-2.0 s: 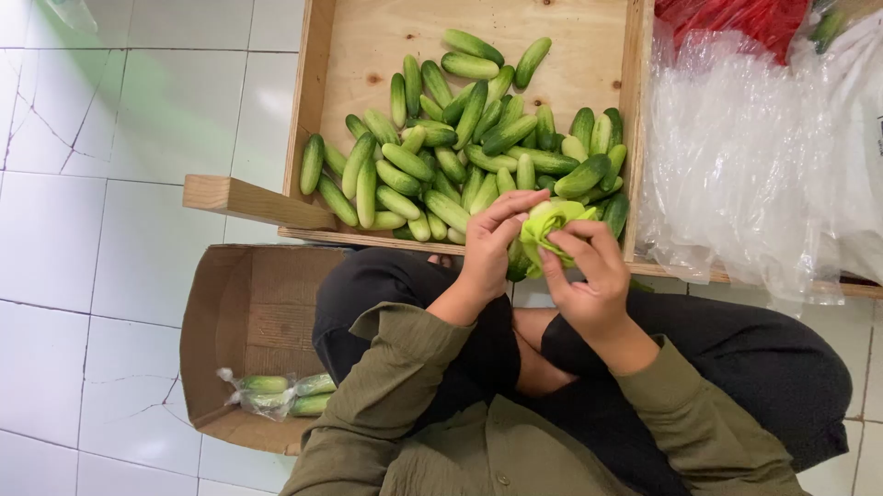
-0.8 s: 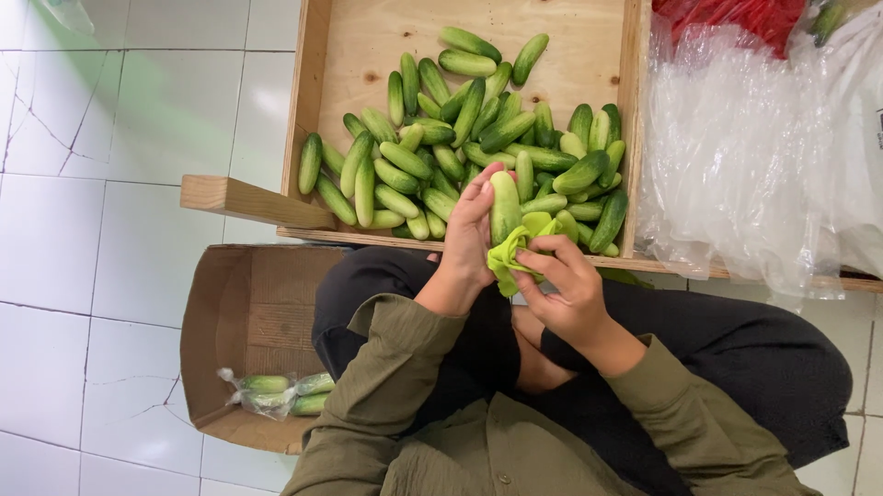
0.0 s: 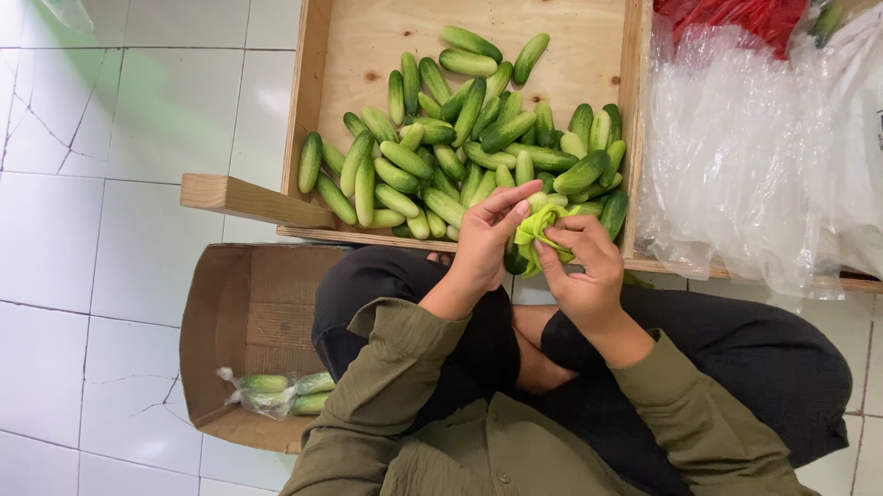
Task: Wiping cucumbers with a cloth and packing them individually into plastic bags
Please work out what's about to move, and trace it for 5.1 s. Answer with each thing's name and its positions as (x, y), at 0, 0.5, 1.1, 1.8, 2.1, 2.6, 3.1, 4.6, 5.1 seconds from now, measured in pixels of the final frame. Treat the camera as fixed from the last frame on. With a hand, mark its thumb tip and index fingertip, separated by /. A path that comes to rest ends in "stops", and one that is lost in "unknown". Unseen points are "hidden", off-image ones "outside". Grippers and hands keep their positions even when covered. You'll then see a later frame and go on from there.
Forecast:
small green cucumber: (526, 231) (490, 202) (573, 242) (655, 284) (663, 280) (686, 279) (723, 295) (674, 293) (646, 270)
lime green cloth: (544, 231) (528, 230) (507, 213) stops
clear plastic bag: hidden hidden hidden hidden hidden (693, 209) (682, 270) (559, 262) (564, 277)
left hand: (529, 201)/(534, 180) (471, 175)/(471, 155) (558, 228)/(558, 206) (672, 205)/(678, 185) (681, 203)/(683, 193) (686, 192)/(702, 184) (653, 304)/(669, 301) (551, 291)/(527, 277) (552, 303)/(542, 284)
right hand: (537, 238)/(545, 230) (529, 229)/(533, 221) (552, 252)/(557, 235) (629, 281)/(643, 289) (635, 275)/(646, 286) (659, 271)/(670, 289) (700, 280)/(689, 282) (660, 305)/(717, 282) (631, 273)/(687, 237)

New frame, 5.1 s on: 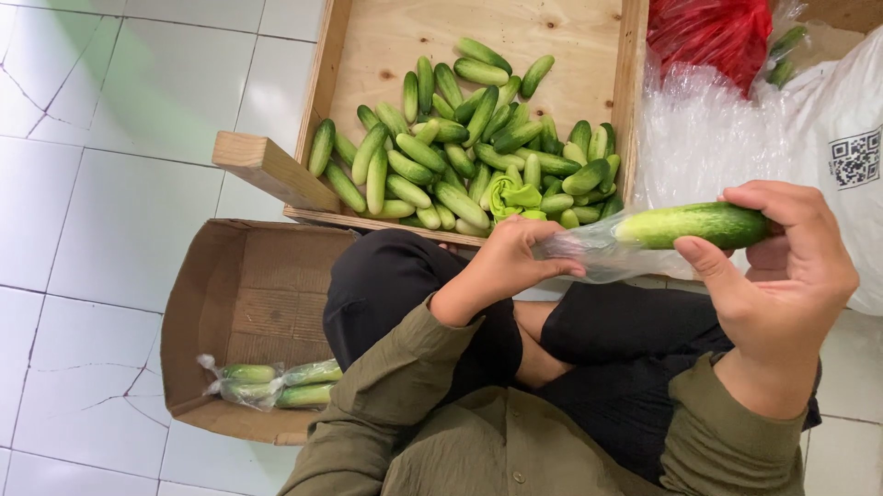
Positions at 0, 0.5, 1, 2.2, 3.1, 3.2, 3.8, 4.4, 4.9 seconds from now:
small green cucumber: (694, 227) (585, 251) (569, 256) hidden (597, 170) (599, 165) (546, 184) (535, 185) (528, 177)
clear plastic bag: (596, 251) (568, 270) (569, 284) (594, 301) (580, 100) (593, 93) (539, 93) (524, 105) (521, 110)
left hand: (584, 274)/(573, 259) (581, 281)/(584, 247) (592, 285)/(587, 246) (616, 311)/(610, 295) (600, 127)/(622, 144) (608, 128)/(634, 144) (589, 161)/(589, 146) (555, 160)/(562, 135) (564, 154)/(560, 132)
right hand: (681, 230)/(732, 198) (574, 266)/(609, 229) (573, 292)/(597, 224) (611, 284)/(616, 288) (639, 211)/(626, 159) (620, 211)/(596, 181) (558, 218)/(557, 194) (546, 209)/(559, 206) (576, 188)/(577, 184)

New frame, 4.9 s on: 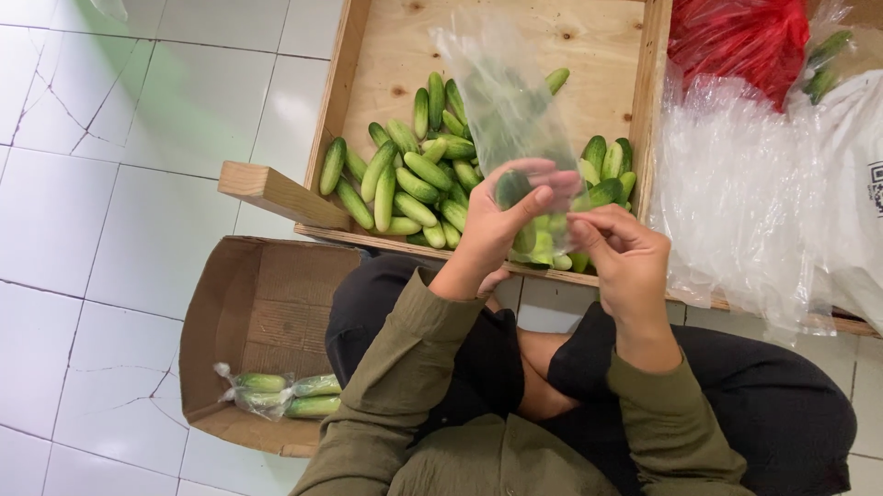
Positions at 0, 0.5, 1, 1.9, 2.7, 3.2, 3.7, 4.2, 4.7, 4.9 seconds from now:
small green cucumber: (519, 211) (541, 246) (554, 269) (569, 286) (566, 280) (546, 259) (555, 281) (510, 238) (506, 246) (498, 243)
clear plastic bag: (513, 142) (592, 189) (605, 238) (632, 264) (645, 258) (586, 207) (607, 251) (481, 162) (463, 157) (449, 164)
left hand: (554, 190)/(554, 164) (580, 261)/(574, 241) (587, 291)/(583, 278) (593, 309)/(587, 296) (587, 292)/(582, 282) (586, 273)/(587, 264) (588, 308)/(591, 293) (519, 211)/(538, 206) (494, 235)/(511, 179) (487, 205)/(495, 178)
right hand: (572, 220)/(573, 216) (580, 235)/(590, 208) (705, 211)/(690, 207) (695, 220)/(701, 214) (712, 210)/(718, 219) (684, 260)/(655, 193) (654, 237)/(636, 232) (555, 276)/(566, 211) (527, 247)/(537, 237) (531, 247)/(531, 227)

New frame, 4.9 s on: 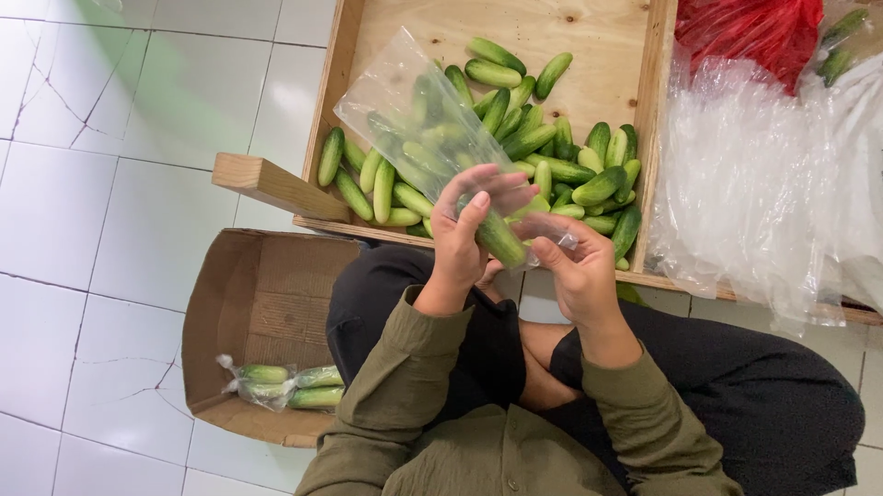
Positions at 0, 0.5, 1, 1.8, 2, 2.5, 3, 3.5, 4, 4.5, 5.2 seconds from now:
small green cucumber: (495, 234) (481, 229) (471, 226) (496, 226) (493, 233) (500, 240) (535, 282) (540, 291) (532, 309) (538, 320) (540, 288)
clear plastic bag: (444, 154) (434, 156) (414, 151) (454, 157) (457, 158) (475, 165) (585, 232) (587, 229) (590, 252) (603, 269) (601, 278)
left hand: (484, 196)/(492, 168) (458, 184)/(470, 162) (451, 181)/(462, 161) (484, 187)/(487, 159) (491, 192)/(493, 176) (507, 196)/(507, 188) (587, 264)/(572, 272) (588, 267)/(562, 292) (578, 263)/(558, 296) (598, 294)/(566, 313) (602, 294)/(604, 281)
right hand: (529, 239)/(529, 217) (559, 221)/(545, 202) (474, 275)/(470, 256) (525, 250)/(532, 240) (521, 258)/(524, 249) (518, 268)/(531, 252) (615, 235)/(592, 220) (631, 177)/(620, 180) (577, 300)/(549, 248) (635, 234)/(639, 221) (642, 279)/(639, 284)

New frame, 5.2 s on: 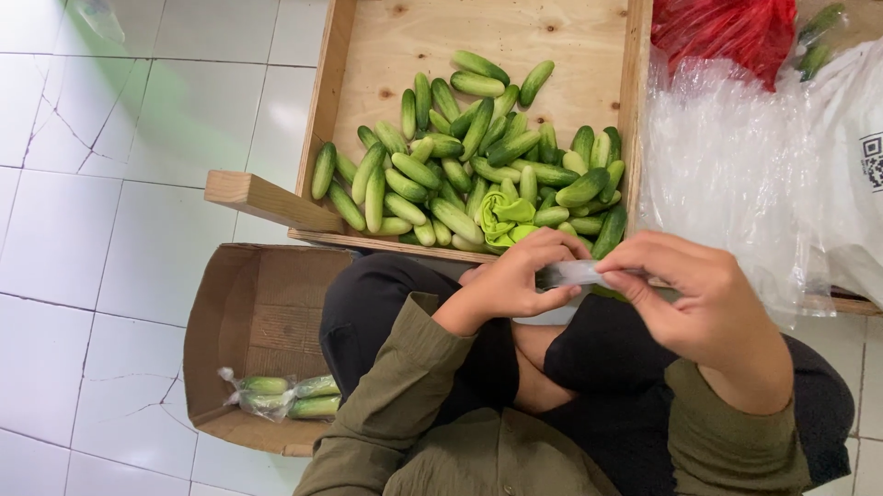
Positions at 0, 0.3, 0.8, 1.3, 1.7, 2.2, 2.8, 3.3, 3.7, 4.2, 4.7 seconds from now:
small green cucumber: (518, 287) (518, 273) (519, 250) (537, 262) (548, 270) (556, 265) (558, 251) (553, 214) (526, 206) hidden hidden
clear plastic bag: (573, 274) (552, 278) (560, 242) (545, 224) (548, 258) (550, 257) (551, 244) (545, 212) (518, 204) (514, 205) (521, 208)
left hand: (578, 291)/(580, 278) (584, 294)/(585, 270) (540, 241)/(545, 227) (531, 235)/(524, 227) (542, 249)/(538, 242) (518, 217)/(514, 217) (512, 205)/(508, 204) (511, 203)/(505, 201) (511, 205)/(503, 199) (510, 207)/(512, 202) (514, 213)/(518, 206)
right hand: (605, 273)/(603, 278) (574, 288)/(562, 289) (619, 234)/(601, 231) (601, 204)/(608, 190) (522, 239)/(524, 233) (562, 228)/(511, 263) (528, 236)/(510, 242) (522, 217)/(518, 224) (507, 226)/(517, 221) (514, 220)/(512, 222) (521, 219)/(522, 216)

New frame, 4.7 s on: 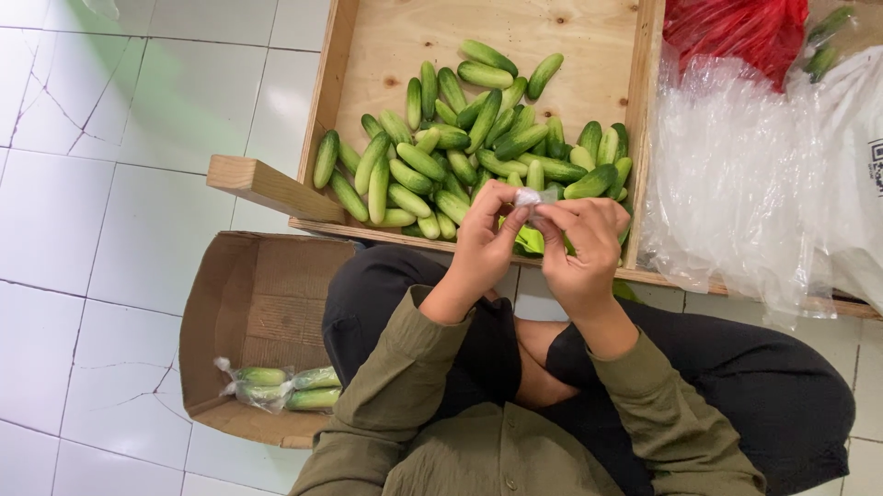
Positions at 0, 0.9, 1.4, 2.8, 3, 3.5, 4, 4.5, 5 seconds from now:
small green cucumber: hidden (536, 231) (546, 237) hidden (529, 260) hidden hidden hidden (536, 258)
clear plastic bag: (534, 201) (536, 218) (543, 221) (535, 225) (532, 242) (518, 233) (530, 241) (531, 247) (540, 253)
left hand: (526, 206)/(530, 199) (531, 211)/(528, 205) (546, 223)/(540, 215) (537, 227)/(536, 218) (535, 226)/(531, 221) (529, 210)/(527, 199) (547, 226)/(550, 215) (542, 227)/(546, 212) (553, 225)/(563, 202)
right hand: (534, 212)/(535, 209) (544, 212)/(549, 199) (550, 212)/(569, 196) (542, 219)/(549, 225) (538, 221)/(545, 228) (534, 227)/(534, 222) (541, 225)/(541, 211) (549, 212)/(550, 220) (571, 201)/(571, 211)

